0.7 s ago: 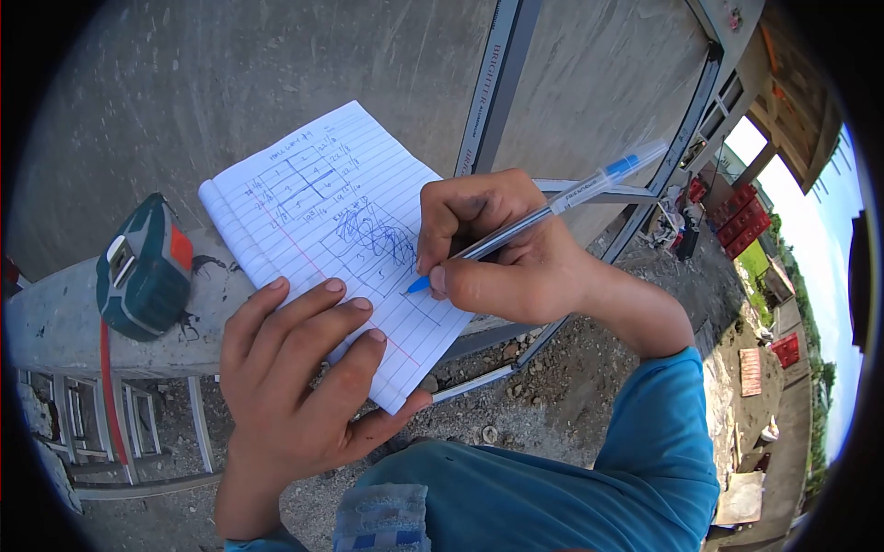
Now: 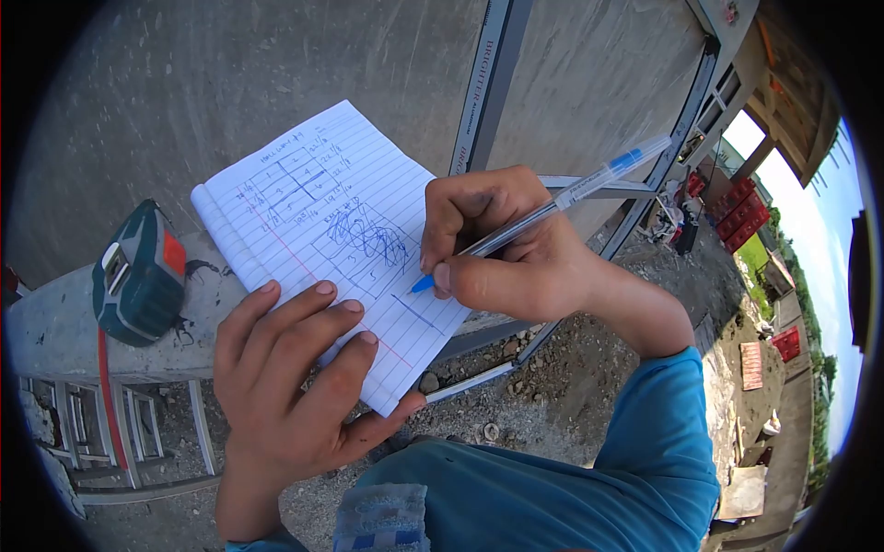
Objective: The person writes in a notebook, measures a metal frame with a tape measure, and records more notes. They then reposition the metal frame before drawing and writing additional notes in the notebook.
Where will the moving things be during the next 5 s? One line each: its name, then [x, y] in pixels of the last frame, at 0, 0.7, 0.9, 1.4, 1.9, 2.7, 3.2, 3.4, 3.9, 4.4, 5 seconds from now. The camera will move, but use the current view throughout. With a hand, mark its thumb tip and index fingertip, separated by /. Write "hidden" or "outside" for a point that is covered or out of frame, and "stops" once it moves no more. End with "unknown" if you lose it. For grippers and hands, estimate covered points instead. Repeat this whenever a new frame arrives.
clear and blue ballpoint pen: [541, 213] [559, 190] [557, 189] [544, 203] [536, 207] [551, 189] [554, 184] [558, 191] [584, 220] [584, 267] [599, 203]
white lined notebook: [338, 251] [349, 247] [351, 247] [350, 245] [350, 244] [351, 246] [351, 245] [351, 246] [351, 248] [354, 250] [364, 254]
right hand: [449, 286]/[452, 273] [474, 240]/[480, 237] [471, 240]/[478, 238] [444, 273]/[450, 263] [435, 282]/[448, 271] [461, 250]/[469, 242] [470, 241]/[476, 235] [478, 252]/[488, 246] [507, 285]/[514, 273] [493, 324]/[499, 316] [530, 234]/[529, 237]

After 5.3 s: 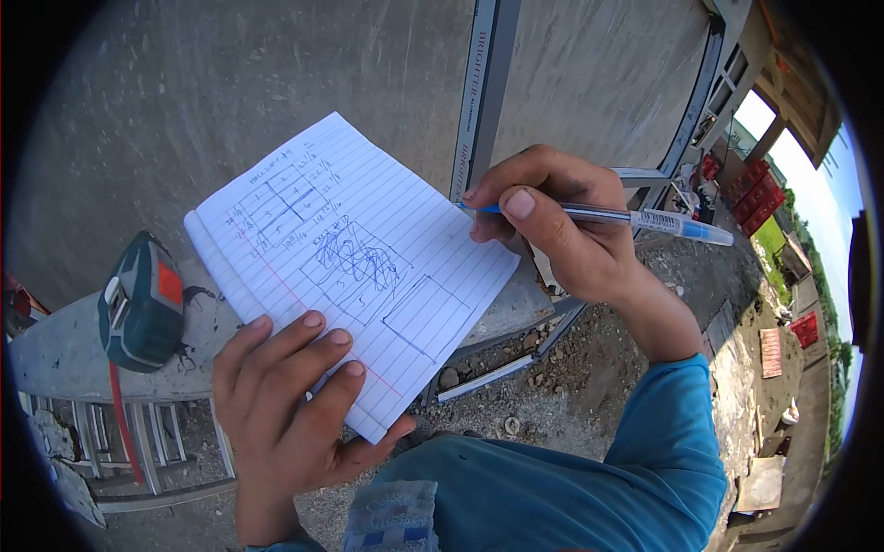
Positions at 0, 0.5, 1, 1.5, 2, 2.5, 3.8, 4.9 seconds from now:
clear and blue ballpoint pen: [601, 214] [594, 306] [583, 343] [576, 357] [590, 340] [620, 320] [438, 468] [605, 403]
white lined notebook: [348, 266] [364, 280] [378, 305] [393, 306] [429, 310] [436, 319] [263, 429] [376, 287]
left hand: [409, 430]/[349, 384] [390, 433]/[339, 401] [406, 435]/[365, 393] [426, 415]/[416, 401] [426, 399]/[426, 402] [422, 410]/[415, 414] [217, 538]/[239, 486] [445, 22]/[368, 20]
right hand: [514, 201]/[485, 206] [528, 305]/[510, 264] [526, 340]/[518, 291] [522, 347]/[516, 305] [540, 347]/[537, 294] [560, 330]/[561, 270] [374, 452]/[347, 425] [519, 362]/[533, 333]

